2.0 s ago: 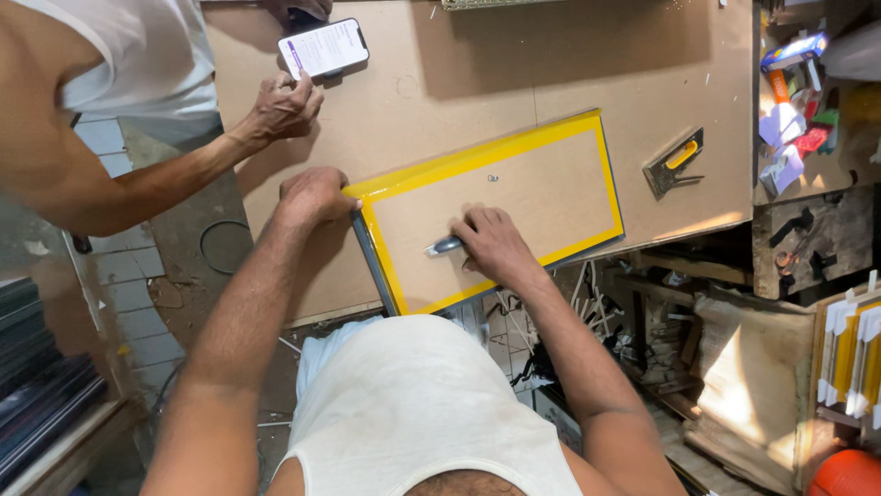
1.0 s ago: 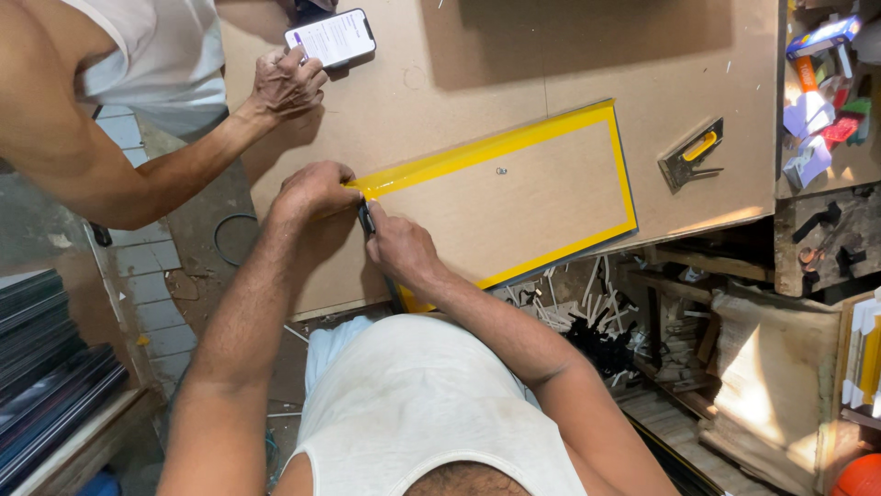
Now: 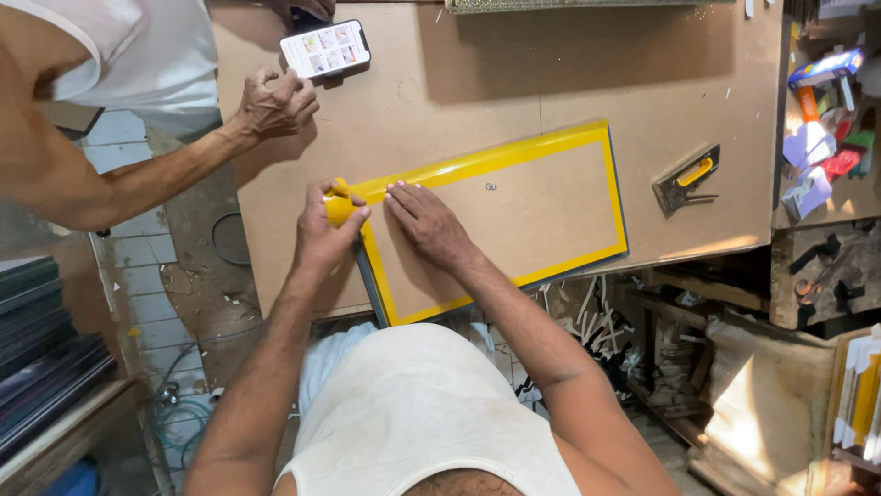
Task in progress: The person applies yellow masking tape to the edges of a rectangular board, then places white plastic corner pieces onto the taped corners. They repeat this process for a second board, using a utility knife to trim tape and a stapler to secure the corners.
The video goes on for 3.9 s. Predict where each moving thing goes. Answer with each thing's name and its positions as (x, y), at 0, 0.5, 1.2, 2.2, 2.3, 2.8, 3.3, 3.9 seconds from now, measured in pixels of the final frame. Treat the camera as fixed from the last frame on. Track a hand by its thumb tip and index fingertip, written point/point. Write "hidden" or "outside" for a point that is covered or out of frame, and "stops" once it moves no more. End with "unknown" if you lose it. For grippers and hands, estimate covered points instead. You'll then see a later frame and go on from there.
roll of yellow tape: (337, 205) (329, 198) (326, 195) (330, 193) (330, 193) (331, 193) (329, 195) (322, 217)
left hand: (368, 204)/(345, 184) (381, 214)/(360, 195) (381, 203)/(351, 183) (380, 209)/(353, 187) (380, 209)/(353, 187) (380, 207)/(354, 186) (382, 207)/(353, 183) (380, 207)/(346, 193)
right hand: (405, 221)/(389, 196) (489, 175)/(486, 160) (519, 157)/(524, 151) (458, 178)/(460, 164) (459, 179)/(461, 165) (453, 175)/(456, 161) (441, 175)/(445, 169) (560, 154)/(566, 132)

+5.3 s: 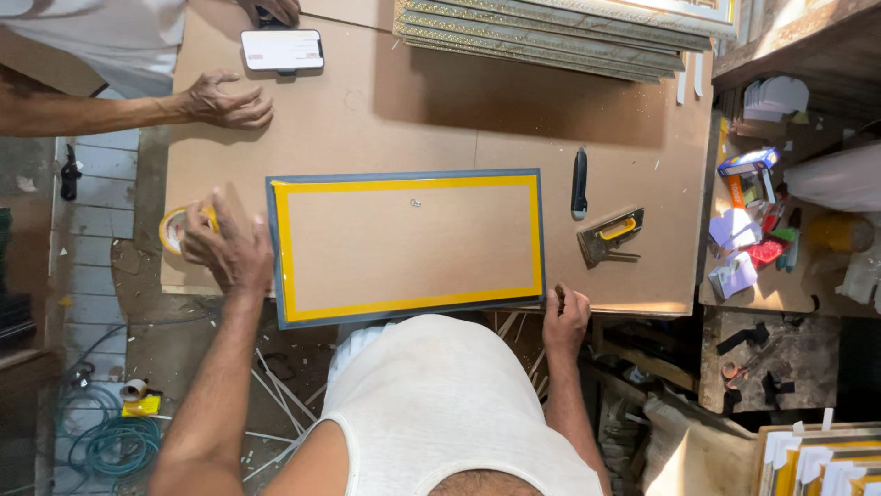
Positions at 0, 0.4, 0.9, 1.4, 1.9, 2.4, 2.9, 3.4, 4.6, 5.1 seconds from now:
rectangular framed board with yellow taped edges: (407, 247) (409, 243) (423, 252) (494, 228) (493, 234) (469, 213) (493, 200) (470, 195) (436, 234) (411, 263)
roll of yellow tape: (184, 229) (219, 230) stops
white corner piece: hidden hidden hidden hidden hidden (699, 189) (585, 185) (584, 182) (583, 238) (551, 255)
left hand: (267, 213)/(221, 180) (424, 308)/(439, 274) (413, 315)/(439, 289) (476, 257)/(491, 243) (586, 235)/(601, 197) (607, 210)/(620, 192) (627, 189)/(634, 156) (618, 184)/(622, 173) (573, 255)/(589, 214) (459, 299)/(476, 268)
right hand: (550, 287)/(561, 281) (541, 278)/(545, 270) (602, 271)/(578, 277) (721, 253)/(758, 233) (716, 242)/(731, 235) (740, 202)/(739, 198) (599, 202)/(606, 192) (595, 197)/(601, 189) (603, 248)/(621, 228) (570, 255)/(571, 253)

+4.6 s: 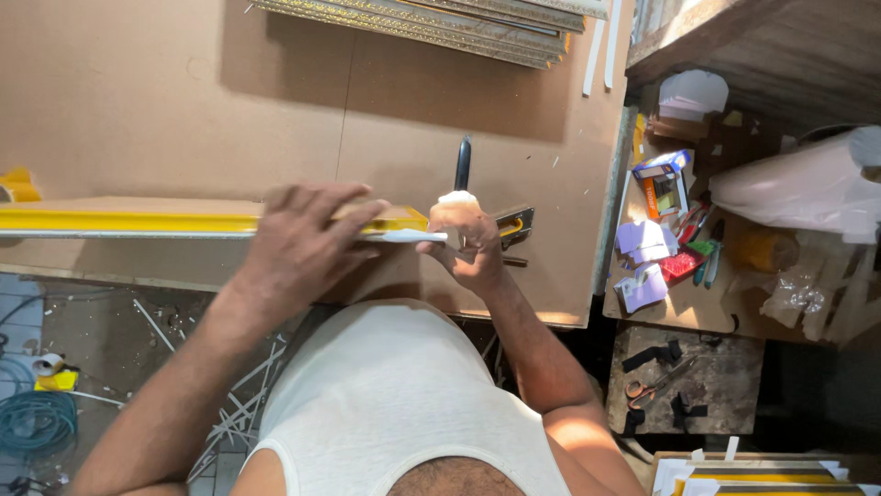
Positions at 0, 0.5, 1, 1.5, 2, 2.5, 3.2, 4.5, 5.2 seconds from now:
rectangular framed board with yellow taped edges: (193, 220) (259, 257) (261, 256) (261, 243) stops
metal stapler with yellow grip: (512, 230) (512, 230) (512, 230) (496, 235) (467, 270) (446, 263) (461, 255) (531, 241) (479, 272)
left hand: (367, 254)/(374, 207) (303, 295)/(320, 262) (414, 269)/(421, 221) (421, 259)/(418, 233) (421, 258)/(419, 234) (419, 261)/(420, 234) (333, 241)/(294, 199) (545, 253)/(529, 227) (452, 270)/(445, 255)
right hand: (412, 248)/(431, 226) (426, 254)/(425, 251) (431, 251)/(421, 243) (464, 269)/(480, 235) (468, 279)/(478, 279) (441, 274)/(456, 272) (458, 267)/(474, 263) (569, 287)/(566, 270) (669, 198)/(667, 196)

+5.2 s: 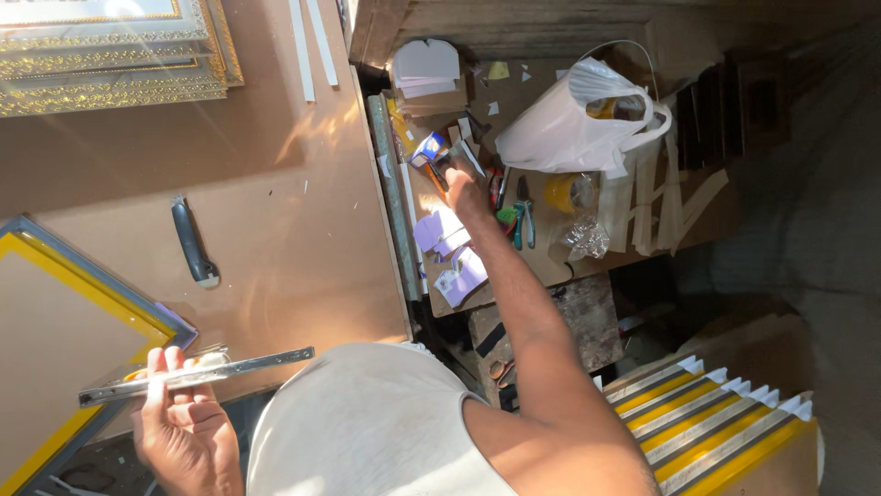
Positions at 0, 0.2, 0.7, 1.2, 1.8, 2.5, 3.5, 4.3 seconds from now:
metal stapler with yellow grip: (186, 373) (182, 369) (163, 348) (252, 337) (179, 358) (182, 376) (256, 319) (162, 355)
left hand: (154, 382)/(150, 363) (153, 381)/(143, 366) (175, 359)/(163, 324) (298, 335)/(283, 271) (233, 330)/(211, 292) (241, 350)/(243, 302) (155, 359)/(130, 309) (151, 352)/(145, 340)
right hand: (450, 177)/(448, 174) (451, 172)/(449, 161) (440, 163)/(449, 145) (260, 290)/(243, 281) (300, 285)/(266, 260) (299, 212)/(216, 261) (278, 322)/(305, 312) (199, 352)/(234, 344)

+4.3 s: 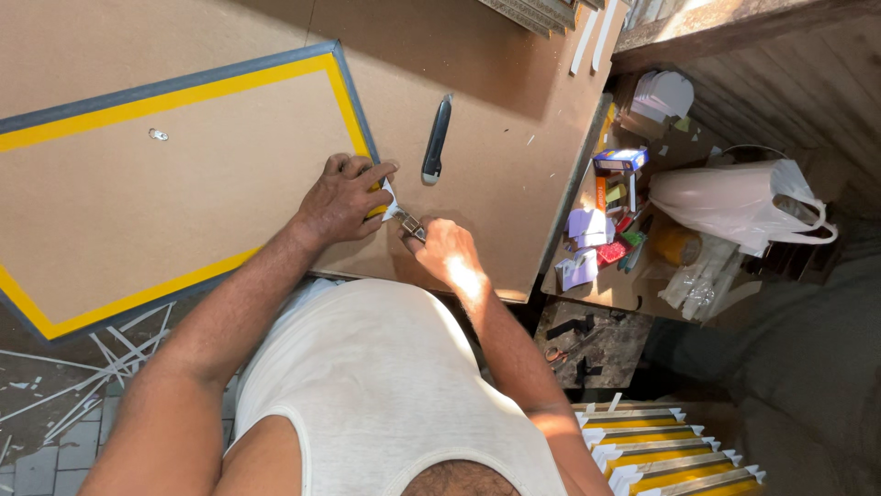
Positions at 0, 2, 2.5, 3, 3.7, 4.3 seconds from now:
rectangular framed board with yellow taped edges: (168, 190) hidden (324, 225) (108, 381) (125, 422) (278, 301)
metal stapler with yellow grip: (413, 227) (487, 227) stops
white corner piece: (390, 204) hidden (481, 202) hidden hidden (284, 100)
white corner piece: hidden hidden (616, 189) (511, 234) (524, 325) (440, 351)
right hand: (403, 235)/(424, 241) (569, 223)/(595, 219) (639, 197)/(640, 195) (555, 222)/(595, 189) (546, 360)/(595, 322) (472, 345)/(469, 353)

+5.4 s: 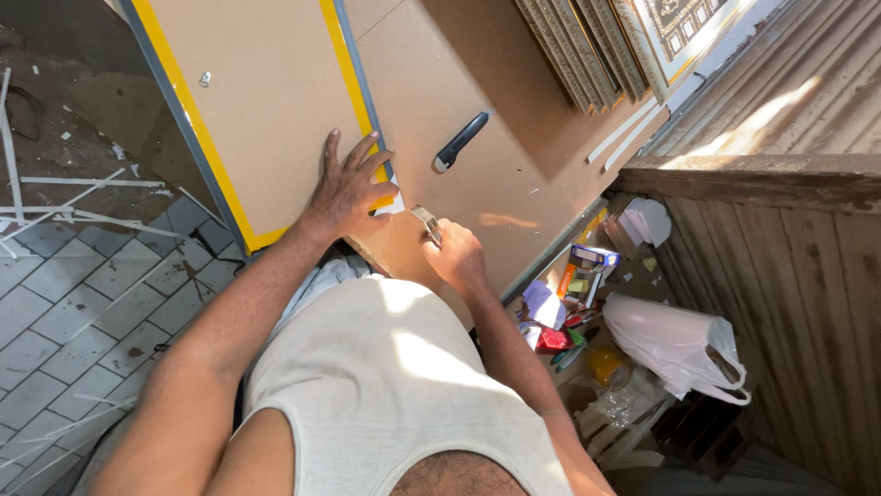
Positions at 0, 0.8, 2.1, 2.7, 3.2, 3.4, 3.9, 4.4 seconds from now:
rectangular framed board with yellow taped edges: (262, 96) (262, 96) hidden outside outside outside outside (221, 22)
metal stapler with yellow grip: (428, 226) (445, 220) (481, 234) stops
white corner piece: (394, 201) (391, 202) hidden hidden hidden hidden hidden (441, 154)
white corner piece: hidden hidden hidden (496, 192) (470, 161) (472, 153) (461, 181) (412, 208)
left hand: (390, 215)/(393, 194) (315, 143)/(261, 83) unknown
right hand: (424, 236)/(437, 235) (425, 235)/(455, 234) (542, 305)/(551, 314) (507, 222)/(513, 220) (459, 181)/(471, 184) (463, 178)/(476, 181) (447, 185)/(468, 186) (408, 219)/(430, 217)

